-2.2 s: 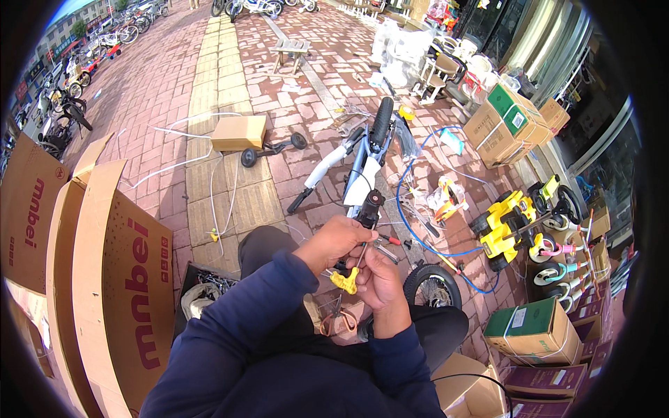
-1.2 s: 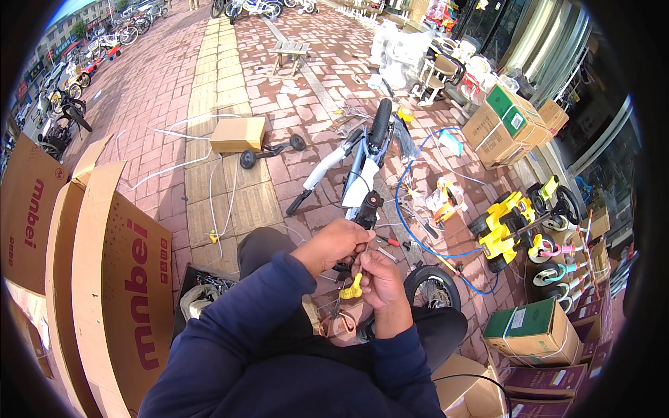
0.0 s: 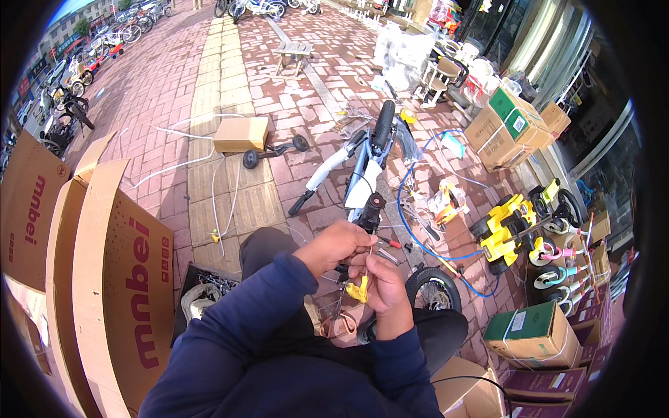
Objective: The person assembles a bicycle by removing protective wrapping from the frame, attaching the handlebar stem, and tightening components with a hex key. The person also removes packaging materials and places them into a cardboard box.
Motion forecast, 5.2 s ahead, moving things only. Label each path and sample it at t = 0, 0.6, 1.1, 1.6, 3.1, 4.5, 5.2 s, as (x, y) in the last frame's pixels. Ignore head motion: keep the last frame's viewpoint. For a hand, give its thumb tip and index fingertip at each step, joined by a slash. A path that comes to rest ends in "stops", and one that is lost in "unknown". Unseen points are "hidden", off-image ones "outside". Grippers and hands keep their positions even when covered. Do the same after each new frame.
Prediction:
yellow T-handle hex key: (360, 287) (357, 286) (352, 283) (383, 287) (381, 299) (372, 308) (352, 324)
black stem clamp faceplate: (369, 225) (369, 225) (364, 230) (364, 250) (376, 266) (372, 285) (363, 296)
left hand: (377, 237)/(371, 247) (357, 222)/(351, 235) (357, 218)/(370, 228) (365, 247)/(369, 254) (380, 259)/(380, 267) (345, 210)/(335, 205) (349, 204)/(339, 200)
right hand: (370, 257)/(357, 263) (363, 257)/(354, 262) (355, 261)/(346, 267) (377, 268)/(363, 264) (381, 277)/(379, 273) (374, 283)/(374, 287) (357, 307)/(359, 314)

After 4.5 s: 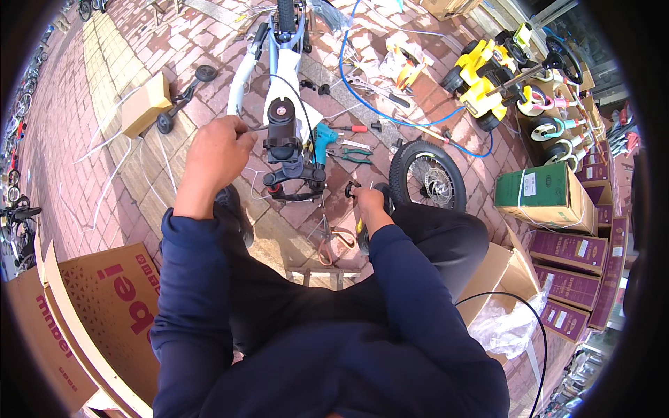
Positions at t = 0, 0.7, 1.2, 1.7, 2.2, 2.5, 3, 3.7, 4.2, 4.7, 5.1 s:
yellow T-handle hex key: (360, 225) (349, 241) (329, 259) stops
black stem clamp faceplate: (351, 189) (346, 205) (346, 205) (346, 205) (346, 205) (346, 205) (346, 205) (346, 205) hidden hidden hidden
black handlebar with brake levers: (243, 75) (243, 75) (243, 75) (243, 75) (243, 75) (243, 75) (239, 68) outside (304, 380) (282, 322) (276, 304)
white foam sleeve: (240, 80) (240, 80) (240, 80) (240, 80) (240, 80) (240, 80) (239, 71) outside (338, 382) (310, 318) (290, 297)
clear plastic bag: hidden hidden hidden hidden hidden (228, 30) (219, 12) outside (558, 261) (488, 330) (402, 381)
left hand: (256, 138)/(244, 136) (261, 126)/(248, 125) (254, 117)/(241, 123) (249, 107)/(238, 114) (216, 117)/(211, 123) (227, 135)/(221, 139) (243, 104)/(236, 102) (181, 37)/outside (263, 242)/(260, 241) (270, 251)/(260, 239) (231, 239)/(235, 226)
right hand: (353, 187)/(354, 190) (348, 213)/(354, 220) (342, 217)/(348, 217) (370, 87)/(372, 87) (338, 99)/(340, 89) (324, 113)/(316, 92) (331, 91)/(324, 95) (368, 98)/(389, 60) (342, 261)/(345, 233) (327, 253)/(317, 247) (325, 263)/(332, 263)

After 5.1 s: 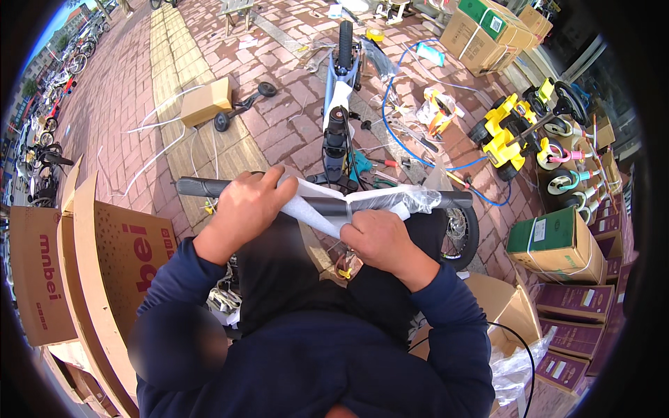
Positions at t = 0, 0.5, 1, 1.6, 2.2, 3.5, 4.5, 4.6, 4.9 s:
black handlebar with brake levers: (324, 201) (357, 174) (406, 193) (380, 201) hidden (309, 262) (344, 229) (336, 217) (341, 157)
white foam sleeve: (329, 212) (349, 276) (463, 138) (522, 156) (411, 138) hidden hidden hidden hidden
clear plastic bag: (408, 200) (391, 198) (410, 201) (452, 180) (530, 127) hidden hidden hidden hidden
left hand: (281, 197)/(288, 185) (273, 185)/(273, 183) (277, 203)/(283, 198) (286, 220)/(289, 207) (345, 256)/(327, 161) (78, 207)/(67, 187) (274, 157)/(292, 137) (263, 154)/(279, 132) (285, 185)/(294, 161)
right hand: (350, 234)/(356, 233) (372, 290)/(368, 283) (443, 198)/(463, 176) (532, 179)/(526, 152) (467, 149)/(436, 108) (354, 261)/(348, 250) (408, 234)/(396, 209) (407, 229)/(393, 202) (368, 189)/(362, 177)

